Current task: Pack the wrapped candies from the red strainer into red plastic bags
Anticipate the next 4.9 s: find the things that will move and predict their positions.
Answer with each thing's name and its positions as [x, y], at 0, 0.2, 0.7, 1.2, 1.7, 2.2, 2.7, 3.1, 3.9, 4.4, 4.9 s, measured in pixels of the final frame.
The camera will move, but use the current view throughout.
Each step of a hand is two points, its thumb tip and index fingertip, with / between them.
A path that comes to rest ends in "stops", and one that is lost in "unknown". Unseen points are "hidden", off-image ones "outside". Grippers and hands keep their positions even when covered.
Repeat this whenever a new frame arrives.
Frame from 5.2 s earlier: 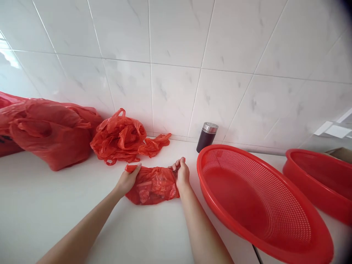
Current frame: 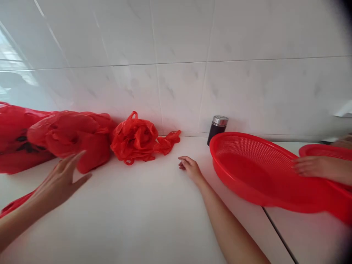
red plastic bag: hidden hidden [178, 153] [180, 155] [192, 145] [197, 147] [164, 151] [176, 165] [175, 167] [187, 181] [184, 180]
right hand: [181, 160]/[178, 160] [178, 166]/[175, 162] [184, 157]/[185, 151] [191, 155]/[190, 156] [191, 153]/[191, 151] [196, 151]/[196, 145] [210, 178]/[205, 175] [192, 169]/[187, 165] [212, 193]/[212, 198] [232, 170]/[230, 165] [228, 194]/[218, 192]

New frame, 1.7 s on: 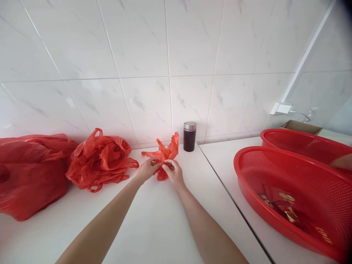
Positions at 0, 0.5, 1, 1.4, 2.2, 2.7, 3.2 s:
red plastic bag: [167, 156] [170, 158] [134, 170] [145, 183] [148, 185] [156, 200] [157, 198]
left hand: [158, 163]/[157, 162] [153, 160]/[150, 153] [118, 165]/[119, 163] [144, 192]/[141, 191] [115, 188]/[119, 185] [115, 197]/[110, 196] [128, 187]/[133, 180]
right hand: [165, 165]/[166, 163] [168, 162]/[168, 157] [184, 189]/[179, 186] [160, 185]/[155, 181] [188, 204]/[190, 208] [198, 177]/[197, 173] [196, 203]/[188, 204]

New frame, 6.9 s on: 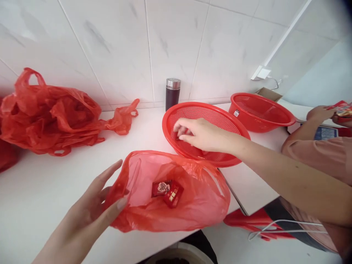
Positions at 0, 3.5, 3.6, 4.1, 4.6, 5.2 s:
red plastic bag: [168, 192] [114, 210] [60, 228] [88, 167] [70, 228] [40, 235]
bunch of wrapped candies: [167, 191] [123, 201] hidden hidden hidden hidden
right hand: [183, 140]/[173, 135] [205, 161]/[200, 167] [214, 121]/[198, 126] [220, 79]/[198, 93] unknown

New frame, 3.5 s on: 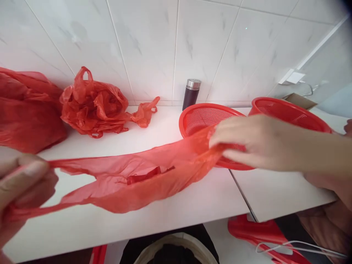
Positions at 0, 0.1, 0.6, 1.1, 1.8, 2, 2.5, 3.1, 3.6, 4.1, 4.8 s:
red plastic bag: [144, 178] [115, 177] [134, 140] [129, 173] [109, 175] [132, 158] [134, 189] [138, 164] [144, 155] [145, 154] [146, 163]
right hand: [222, 152]/[215, 157] [235, 117]/[220, 119] [245, 81]/[224, 91] [176, 64]/[148, 58] [134, 138]/[130, 129] [144, 111]/[133, 103] [145, 151]/[156, 159] [148, 156]/[152, 150] [160, 145]/[161, 143] [161, 145]/[162, 143] [154, 148]/[158, 146]

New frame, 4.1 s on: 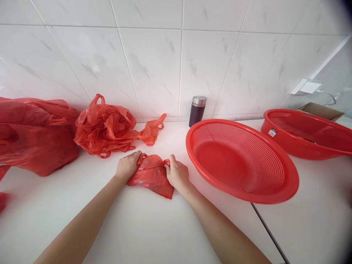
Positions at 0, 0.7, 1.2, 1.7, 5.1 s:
red plastic bag: [151, 175] [152, 186] [142, 183] [136, 182] hidden
left hand: [141, 158]/[141, 161] [155, 162]/[151, 164] [131, 152]/[133, 163] [112, 154]/[106, 160] unknown
right hand: [168, 165]/[169, 163] [161, 168]/[165, 166] [160, 168]/[168, 177] [165, 163]/[168, 173] [160, 170]/[162, 172]

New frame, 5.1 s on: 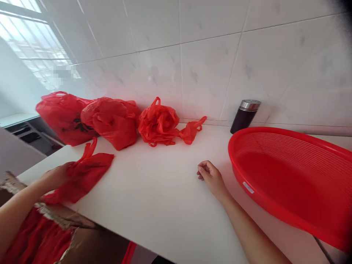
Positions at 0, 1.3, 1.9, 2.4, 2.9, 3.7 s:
red plastic bag: [190, 131] [190, 131] [190, 131] [191, 129] [199, 158] [202, 186]
red plastic strainer: hidden outside outside [302, 174] [314, 170] [314, 170]
red plastic strainer: [294, 183] [290, 175] outside stops
right hand: [199, 167]/[199, 169] outside outside outside [323, 231]/[313, 203] [252, 210]/[233, 200]

